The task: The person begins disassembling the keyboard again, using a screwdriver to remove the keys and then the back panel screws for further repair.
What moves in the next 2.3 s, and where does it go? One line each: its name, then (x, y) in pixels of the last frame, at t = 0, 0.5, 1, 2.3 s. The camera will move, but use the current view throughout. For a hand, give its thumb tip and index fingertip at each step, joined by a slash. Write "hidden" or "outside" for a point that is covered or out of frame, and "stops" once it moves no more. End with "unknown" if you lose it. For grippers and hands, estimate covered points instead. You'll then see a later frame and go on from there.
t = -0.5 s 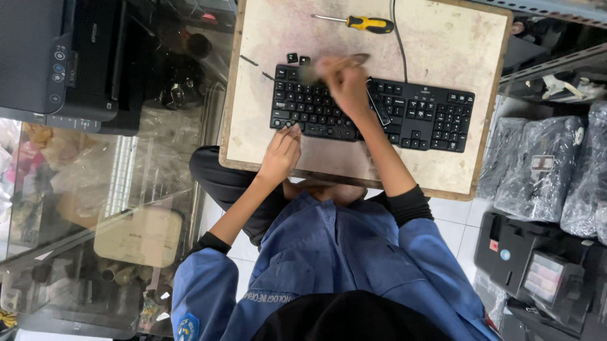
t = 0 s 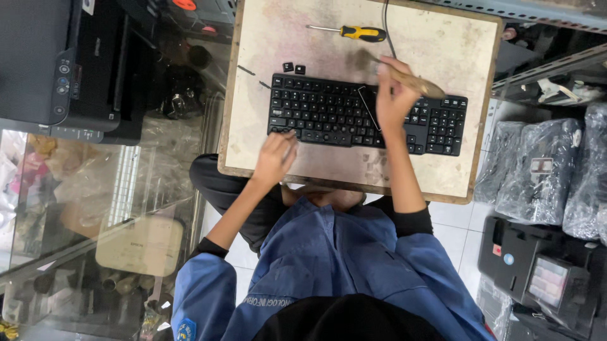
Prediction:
wooden-handled paintbrush: (400, 75) (459, 116) (458, 114) (390, 165)
small black keycap: (300, 69) (302, 70) (326, 48) hidden
left hand: (295, 146)/(297, 139) (287, 69)/(301, 68) (328, 59)/(326, 37) (342, 152)/(340, 148)
right hand: (381, 66)/(375, 65) (455, 104)/(451, 102) (456, 103)/(449, 102) (367, 145)/(366, 141)

